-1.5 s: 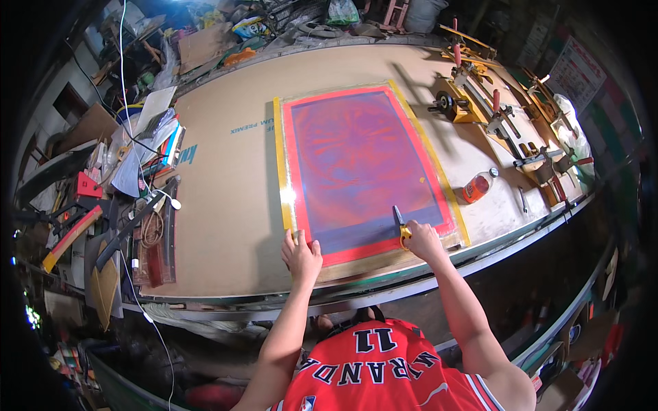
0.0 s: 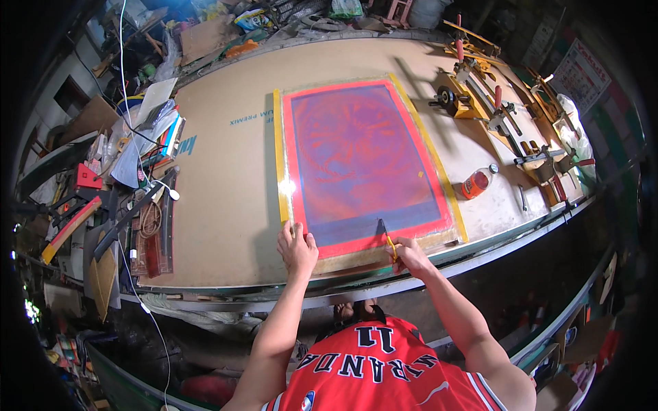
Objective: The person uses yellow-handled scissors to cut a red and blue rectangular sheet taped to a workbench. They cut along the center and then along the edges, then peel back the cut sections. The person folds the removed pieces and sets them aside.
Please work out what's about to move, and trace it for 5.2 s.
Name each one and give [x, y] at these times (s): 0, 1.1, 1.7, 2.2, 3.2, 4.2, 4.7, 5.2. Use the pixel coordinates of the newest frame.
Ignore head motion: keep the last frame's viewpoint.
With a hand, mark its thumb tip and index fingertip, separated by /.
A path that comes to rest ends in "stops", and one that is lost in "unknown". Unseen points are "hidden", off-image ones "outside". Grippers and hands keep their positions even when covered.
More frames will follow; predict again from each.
yellow-handled scissors: [390, 245] [355, 150] [338, 103] [342, 99] [405, 212] [385, 237] [449, 200] [426, 207]
red and blue printing screen with yellow-edged frame: [358, 164] [358, 164] [358, 164] [358, 164] [358, 164] [358, 164] [357, 165] [344, 160]
left hand: [309, 236]/[299, 224] [310, 243]/[299, 229] [311, 251]/[300, 236] [311, 249]/[300, 236] [370, 226]/[375, 221] [368, 235]/[372, 232] [374, 245]/[376, 242] [350, 237]/[351, 237]
right hand: [389, 246]/[388, 250] [352, 151]/[356, 159] [335, 105]/[336, 110] [338, 99]/[339, 103] [416, 212]/[403, 205] [394, 227]/[390, 225] [449, 206]/[449, 197] [433, 213]/[431, 205]

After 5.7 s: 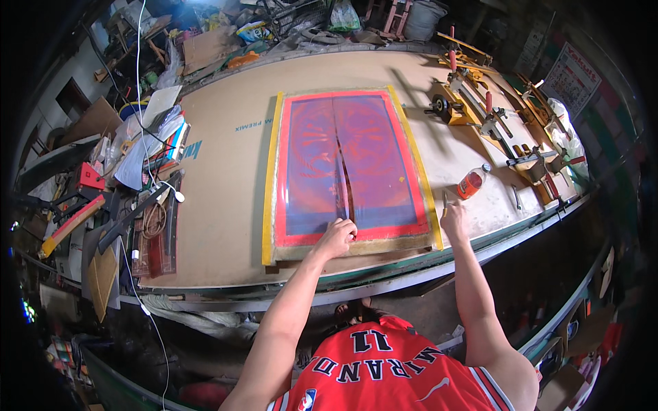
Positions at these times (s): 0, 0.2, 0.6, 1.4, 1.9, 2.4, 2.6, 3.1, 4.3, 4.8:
yellow-handled scissors: [445, 207] [448, 215] [448, 215] [448, 215] [448, 215] [448, 215] [448, 215] [448, 213] [355, 239] [363, 237]
left hand: [352, 236]/[354, 235] [349, 238]/[354, 235] [348, 241]/[353, 234] [349, 244]/[351, 234] [360, 237]/[357, 237] [360, 237]/[354, 240] [357, 235]/[353, 236] [349, 239]/[353, 237] [349, 230]/[353, 232] [341, 244]/[341, 235]
right hand: [445, 214]/[444, 212] [391, 234]/[390, 231] [364, 241]/[361, 235] [362, 248]/[361, 238] [369, 237]/[365, 232] [370, 236]/[366, 232] [371, 239]/[367, 235] [448, 222]/[450, 213] [373, 246]/[373, 233] [372, 257]/[376, 258]

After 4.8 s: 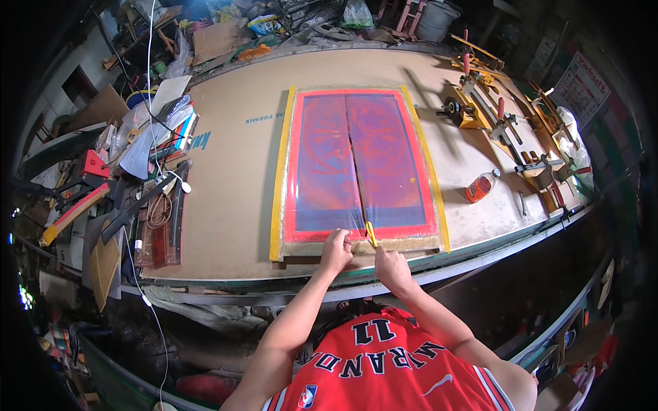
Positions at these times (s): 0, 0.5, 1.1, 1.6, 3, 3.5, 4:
yellow-handled scissors: [371, 235] [367, 234] [403, 227] [440, 196] [445, 196] [387, 233] [366, 236]
left hand: [348, 242]/[349, 233] [348, 245]/[349, 234] [348, 244]/[353, 235] [368, 232]/[365, 232] [354, 244]/[357, 240] [355, 242]/[358, 240] [358, 239]/[357, 237]
right hand: [380, 256]/[382, 257] [373, 256]/[375, 257] [406, 249]/[407, 251] [427, 216]/[430, 208] [453, 213]/[456, 209] [384, 255]/[385, 254] [372, 260]/[373, 261]

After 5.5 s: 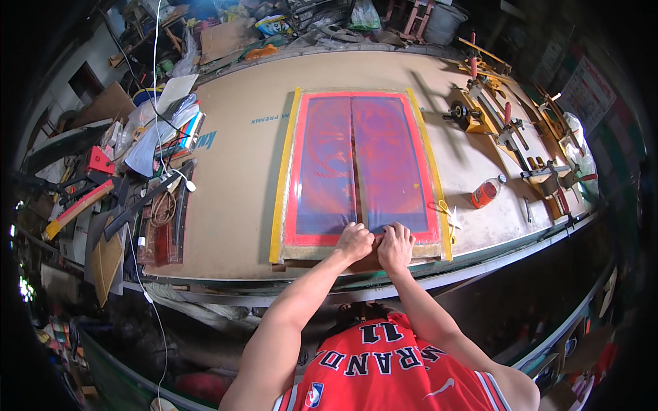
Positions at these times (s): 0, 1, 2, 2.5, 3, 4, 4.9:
red and blue printing screen with yellow-edged frame: [357, 165] [356, 165] [347, 163] stops
left hand: [370, 242]/[367, 243] [370, 240]/[371, 238] [386, 235]/[388, 229] stops

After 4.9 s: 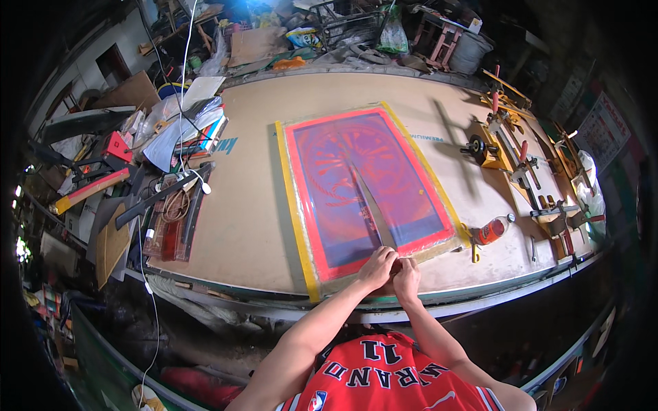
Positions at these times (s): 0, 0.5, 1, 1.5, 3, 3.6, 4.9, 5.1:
left hand: [390, 265]/[396, 258] [394, 264]/[396, 259] [393, 263]/[395, 260] [391, 264]/[395, 260] [392, 269]/[394, 268] [395, 268]/[396, 266] [392, 278]/[395, 277] [395, 276]/[396, 274]
right hand: [401, 269]/[398, 262] [402, 268]/[399, 262] [397, 265]/[400, 262] [395, 266]/[399, 263] [410, 236]/[415, 238] stops

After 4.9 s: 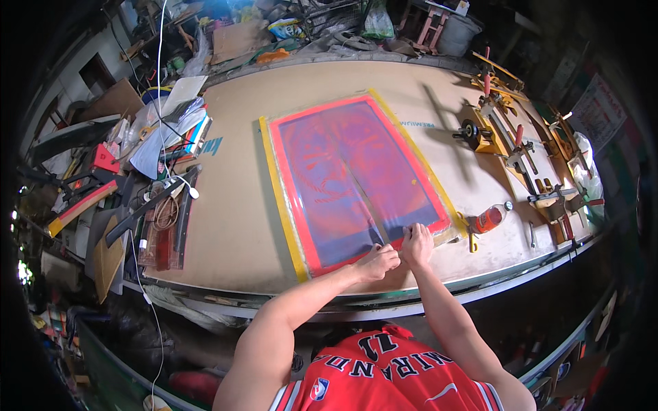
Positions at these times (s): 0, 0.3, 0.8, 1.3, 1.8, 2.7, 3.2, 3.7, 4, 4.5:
red and blue printing screen with yellow-edged frame: [350, 178] [347, 176] [348, 172] [350, 173] [347, 173] [347, 170] [350, 172] [350, 175] [343, 171] [322, 201]
left hand: [388, 268]/[391, 267] [391, 265]/[392, 264] [382, 267]/[386, 262] [385, 265]/[386, 259] [390, 262]/[388, 262] [380, 266]/[382, 264] [375, 249]/[376, 244] [283, 210]/[287, 221] [297, 233]/[306, 242] [367, 276]/[379, 280]
right hand: [406, 228]/[411, 231] [406, 227]/[411, 229] [408, 225]/[413, 226] [408, 225]/[413, 227] [408, 224]/[413, 226] [409, 225]/[415, 227] [395, 246]/[399, 243] [387, 251]/[389, 249] [420, 231]/[418, 230] [431, 197]/[433, 200]

